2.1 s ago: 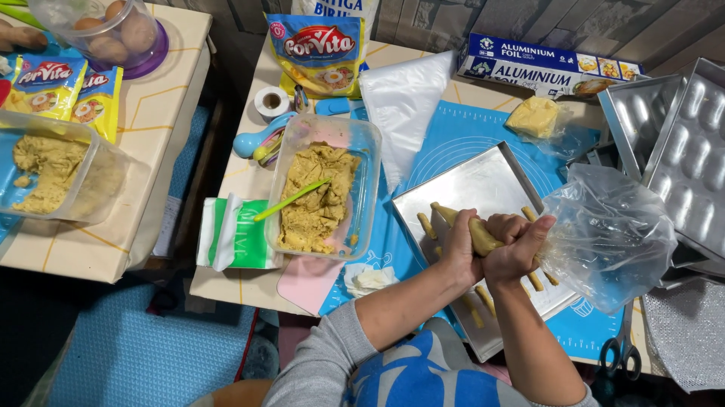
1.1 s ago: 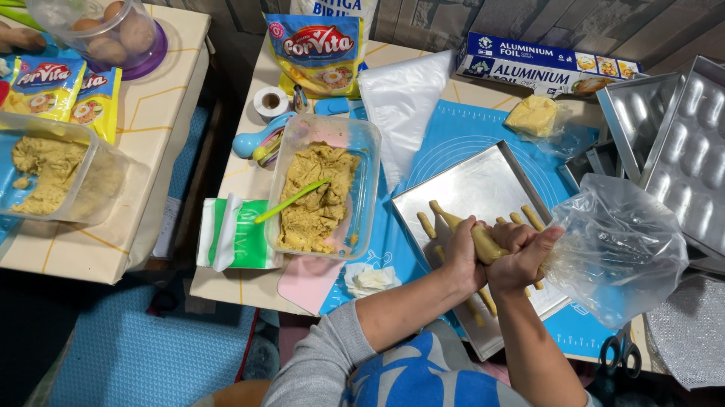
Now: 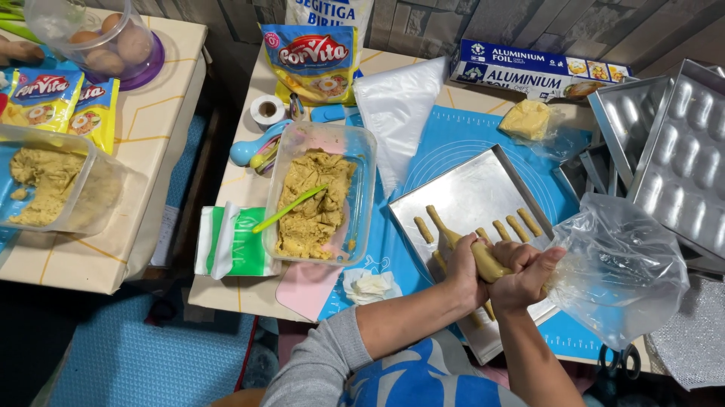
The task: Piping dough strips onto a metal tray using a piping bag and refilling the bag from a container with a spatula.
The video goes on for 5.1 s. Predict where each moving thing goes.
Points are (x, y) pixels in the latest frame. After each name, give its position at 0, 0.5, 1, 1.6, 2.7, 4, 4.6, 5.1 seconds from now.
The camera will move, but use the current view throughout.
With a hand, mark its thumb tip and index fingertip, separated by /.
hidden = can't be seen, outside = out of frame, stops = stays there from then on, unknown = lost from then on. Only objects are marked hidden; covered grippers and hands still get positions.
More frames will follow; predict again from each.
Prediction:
clear piping bag with dough: (569, 269) (569, 267) (568, 268) (565, 269) (604, 293) (574, 251) (591, 263) (597, 269)
green silicone spatula: (288, 208) (288, 208) (288, 208) (294, 213) (454, 229) (451, 237) (395, 224) (268, 196)
left hand: (473, 235)/(482, 249) (474, 234)/(486, 247) (325, 327)/(345, 334) (280, 245)/(289, 238) (466, 236)/(476, 223) (440, 231)/(442, 255) (349, 260)/(380, 264) (205, 195)/(234, 198)
right hand: (564, 255)/(517, 277) (563, 253)/(518, 277) (561, 251)/(519, 275) (561, 254)/(518, 278) (603, 273)/(554, 293) (567, 236)/(526, 263) (588, 244)/(543, 269) (596, 250)/(550, 273)

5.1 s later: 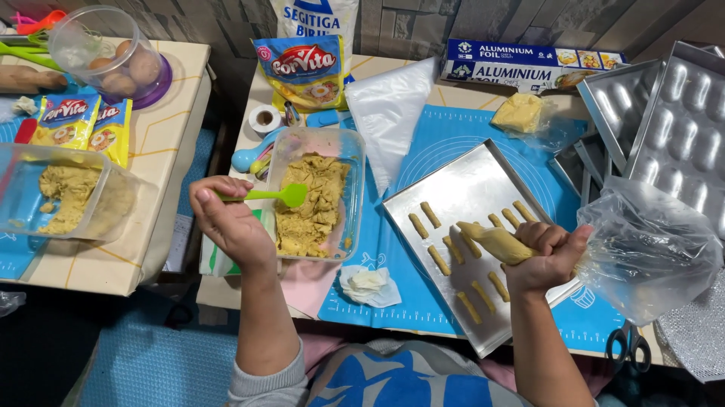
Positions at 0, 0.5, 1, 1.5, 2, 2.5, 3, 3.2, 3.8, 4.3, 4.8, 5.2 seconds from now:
clear piping bag with dough: (592, 253) (606, 258) (582, 271) (529, 286) (526, 292) (547, 269) (575, 285) (580, 273) (558, 230) (553, 226) (558, 229) (564, 235)
left hand: (201, 194)/(229, 196) (233, 209)/(181, 195) (487, 218)/(494, 224) (472, 202)/(473, 218) (503, 236)/(491, 234) (467, 205)/(467, 221) (508, 229)/(505, 232) (515, 205)/(524, 213) (485, 188)/(488, 210) (479, 189)/(481, 210) (478, 195)/(481, 212) (481, 201)/(485, 217)
right hand: (590, 234)/(546, 260) (610, 236)/(562, 263) (574, 242)/(536, 265) (479, 269)/(492, 260) (492, 260)/(507, 269) (512, 250)/(524, 261) (573, 262)/(524, 258) (592, 252)/(531, 261) (568, 214)/(511, 233) (560, 211)/(507, 233) (561, 212)/(509, 237) (562, 218)/(510, 245)

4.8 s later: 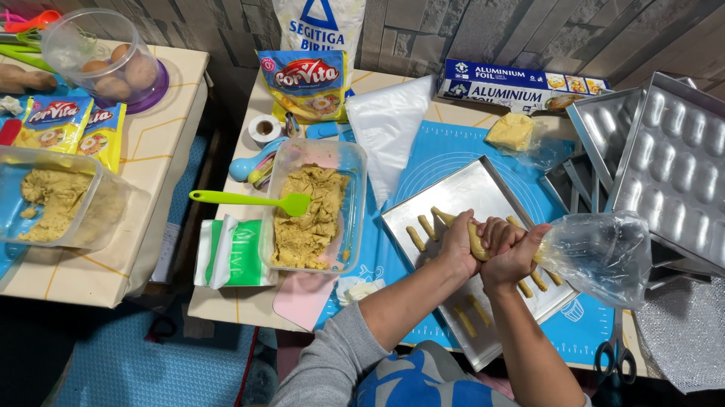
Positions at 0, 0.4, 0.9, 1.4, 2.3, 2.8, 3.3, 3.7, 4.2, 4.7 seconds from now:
clear piping bag with dough: (549, 246) (555, 253) (560, 261) (563, 268) (564, 277) (569, 272) (564, 272) stops
green silicone spatula: (252, 200) (252, 200) (252, 200) (252, 200) (252, 200) (252, 200) (252, 200) (254, 203) (304, 214) (451, 216)
left hand: (471, 211)/(475, 228) (473, 216)/(478, 232) (477, 221)/(482, 238) (480, 227)/(485, 243) (485, 234)/(487, 251) (485, 224)/(497, 248) (222, 306)/(228, 286) (222, 200)/(202, 173) (266, 243)/(271, 219) (456, 213)/(466, 196)
right hand: (554, 230)/(503, 253) (555, 236)/(505, 261) (559, 242)/(507, 267) (562, 248)/(510, 274) (565, 257)/(514, 283) (566, 249)/(516, 276) (561, 247)/(512, 277) (560, 251)/(509, 277) stops

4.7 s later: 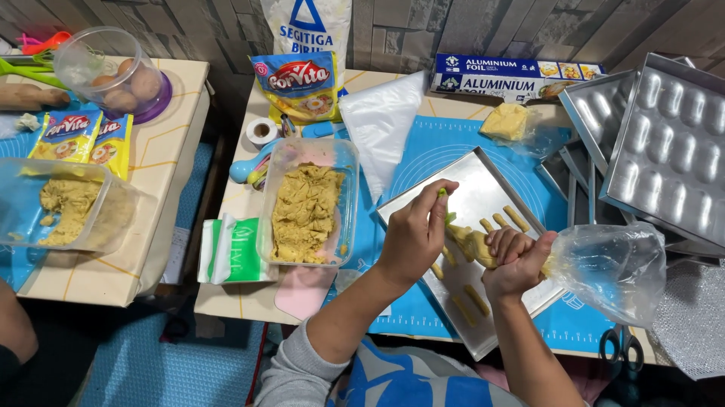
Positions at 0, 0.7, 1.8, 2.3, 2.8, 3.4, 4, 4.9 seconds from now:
clear piping bag with dough: (557, 259) (589, 269) (572, 248) (568, 245) (564, 251) (548, 247) (561, 242) (556, 244)
green silicone spatula: (444, 203) (450, 219) (440, 226) (441, 227) (410, 221) (407, 222) (439, 226) (438, 226)
left hand: (445, 198)/(455, 182) (449, 224)/(462, 209) (419, 230)/(425, 249) (421, 225)/(425, 243) (372, 235)/(382, 254) (371, 231)/(380, 251) (419, 218)/(418, 237) (415, 218)/(414, 238)
right hand: (555, 239)/(506, 267) (596, 241)/(539, 270) (572, 228)/(522, 257) (565, 228)/(516, 258) (560, 233)/(511, 267) (542, 230)/(498, 265) (558, 222)/(511, 254) (552, 225)/(506, 258)

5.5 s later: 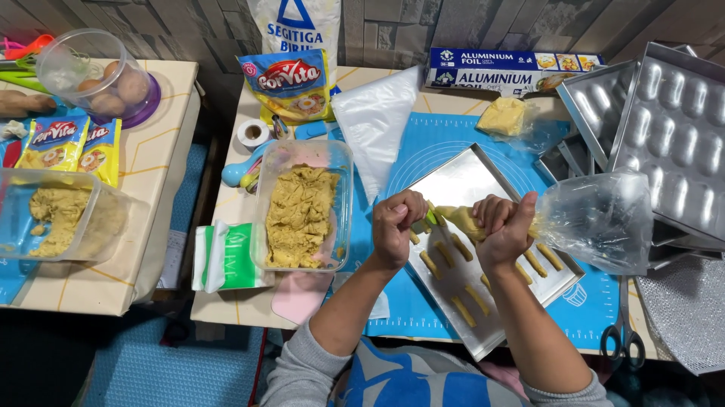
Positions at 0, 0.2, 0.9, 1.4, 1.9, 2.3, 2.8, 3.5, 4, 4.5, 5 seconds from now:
clear piping bag with dough: (542, 222) (560, 227) (587, 250) (594, 252) (558, 259) (522, 250) (516, 249) (572, 275) (572, 229) (562, 219) (562, 219)
green silicone spatula: (428, 214) (425, 215) (261, 202) (247, 195) stops
left hand: (406, 207)/(404, 228) (398, 211)/(397, 233) (199, 193)/(225, 202) (228, 251)/(185, 229) (468, 211)/(476, 219) (457, 205)/(451, 214) (464, 211)/(459, 218) (505, 232)/(502, 241) (492, 186)/(499, 205) (478, 185)/(483, 208) (472, 189)/(476, 209)
right hand: (535, 198)/(493, 235) (557, 206)/(512, 239) (588, 220)/(535, 257) (600, 224)/(546, 259) (548, 235)/(513, 252) (471, 249)/(486, 246) (463, 245)/(485, 237) (569, 260)/(515, 273) (571, 211)/(522, 237) (559, 201)/(513, 228) (556, 200)/(511, 228)

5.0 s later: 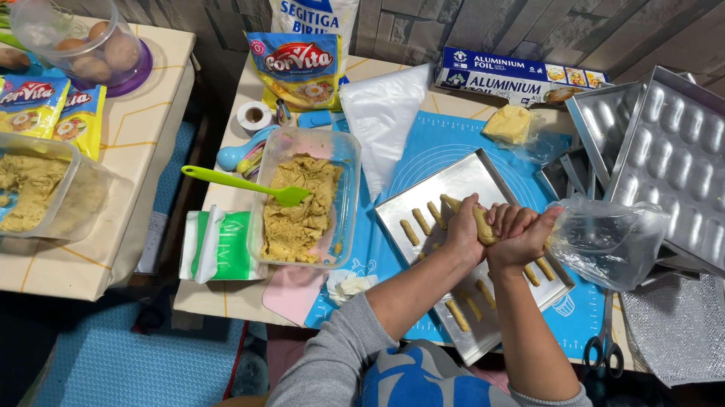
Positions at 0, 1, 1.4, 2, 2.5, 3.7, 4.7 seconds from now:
clear piping bag with dough: (563, 233) (567, 243) (569, 249) (573, 255) (575, 263) stops
left hand: (474, 195)/(477, 215) (474, 205)/(479, 218) (475, 208)/(480, 222) (479, 213)/(483, 227) (483, 220)/(487, 236) (487, 226)/(491, 240) (206, 189)/(146, 164)
right hand: (560, 214)/(513, 238) (564, 220)/(516, 246) (568, 225)/(519, 250) (572, 232)/(523, 256) (576, 241)/(526, 265) stops

